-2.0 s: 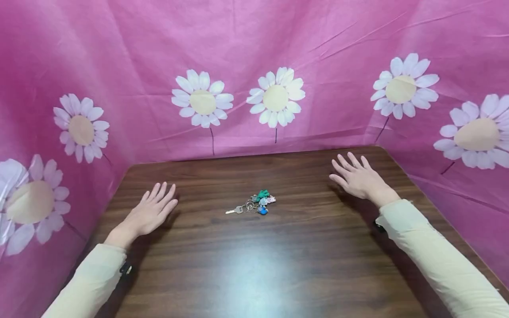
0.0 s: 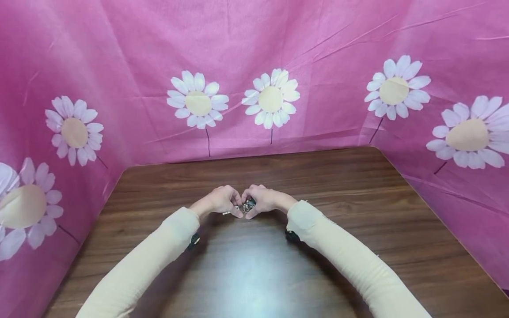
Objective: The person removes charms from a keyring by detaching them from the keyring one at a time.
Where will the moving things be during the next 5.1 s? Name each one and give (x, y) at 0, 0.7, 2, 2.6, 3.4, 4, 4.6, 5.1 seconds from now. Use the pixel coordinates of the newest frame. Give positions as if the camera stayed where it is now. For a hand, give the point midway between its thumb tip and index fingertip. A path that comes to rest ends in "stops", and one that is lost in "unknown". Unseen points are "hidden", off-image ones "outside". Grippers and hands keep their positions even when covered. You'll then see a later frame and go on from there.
keyring with key and charms: (244, 207) (245, 209) (260, 226) (260, 234) (263, 230) (263, 227) (252, 224) (253, 226)
green charm: hidden hidden hidden hidden (279, 238) (279, 239) (257, 233) (265, 234)
left hand: (245, 214) (245, 215) (256, 230) (265, 236) (265, 224) (261, 221) (256, 216) (256, 214)
right hand: (249, 213) (250, 216) (269, 235) (272, 237) (273, 228) (273, 229) (268, 225) (265, 219)

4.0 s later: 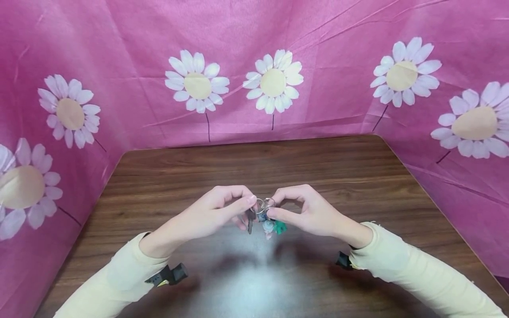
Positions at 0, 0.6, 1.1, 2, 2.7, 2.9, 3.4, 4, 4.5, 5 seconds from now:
keyring with key and charms: (263, 215) (253, 212) (254, 213) (251, 211) (252, 213) (253, 215) (253, 218) stops
green charm: (279, 227) (257, 221) (266, 222) (286, 216) (281, 222) (284, 219) hidden hidden hidden hidden
right hand: (274, 217) (269, 213) (266, 207) (264, 203) (270, 207) (270, 209) (265, 208) (260, 209) stops

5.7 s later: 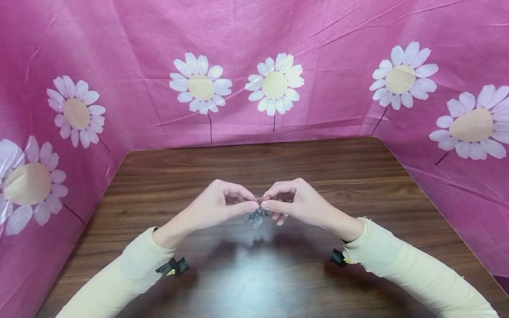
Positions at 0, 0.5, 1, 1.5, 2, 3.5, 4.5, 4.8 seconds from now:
left hand: (261, 208) (263, 202) (264, 204) (260, 203) (261, 200) (263, 196) (261, 201) (260, 201)
right hand: (267, 207) (267, 206) (268, 205) (263, 204) (264, 203) (268, 194) (267, 199) (266, 198)

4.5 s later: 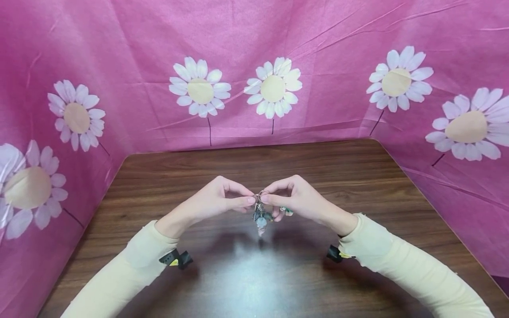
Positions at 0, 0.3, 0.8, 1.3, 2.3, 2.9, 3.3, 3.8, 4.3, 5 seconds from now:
keyring with key and charms: (260, 212) (260, 208) (260, 206) (261, 207) (261, 208) (261, 205) (261, 202) (257, 201) (261, 201) (257, 200)
green charm: (286, 211) (286, 210) (286, 210) (284, 212) (286, 211) (285, 210) (283, 206) (284, 206) (288, 204) (292, 201)
left hand: (261, 203) (259, 202) (258, 198) (259, 200) (261, 201) (259, 200) (259, 195) (260, 192) (260, 189) (255, 186)
right hand: (266, 201) (265, 200) (264, 197) (265, 200) (266, 199) (264, 197) (264, 193) (265, 191) (268, 189) (274, 185)

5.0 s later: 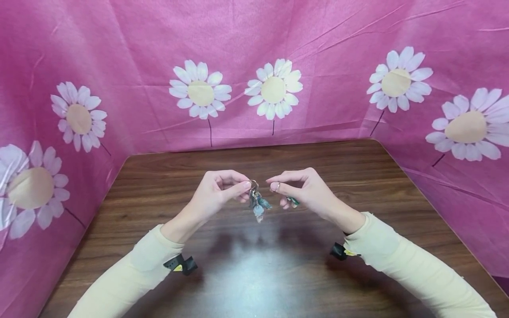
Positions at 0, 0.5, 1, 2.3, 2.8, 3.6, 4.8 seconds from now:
keyring with key and charms: (258, 201) (249, 202) (245, 216) (245, 217) (249, 215) (256, 209) (260, 203)
green charm: (293, 201) (291, 188) (303, 189) (306, 182) stops
left hand: (256, 187) (250, 192) (249, 202) (250, 205) (254, 203) (260, 194) (262, 191)
right hand: (275, 186) (291, 176) (304, 177) (305, 171) (308, 170) (305, 168) (270, 205)

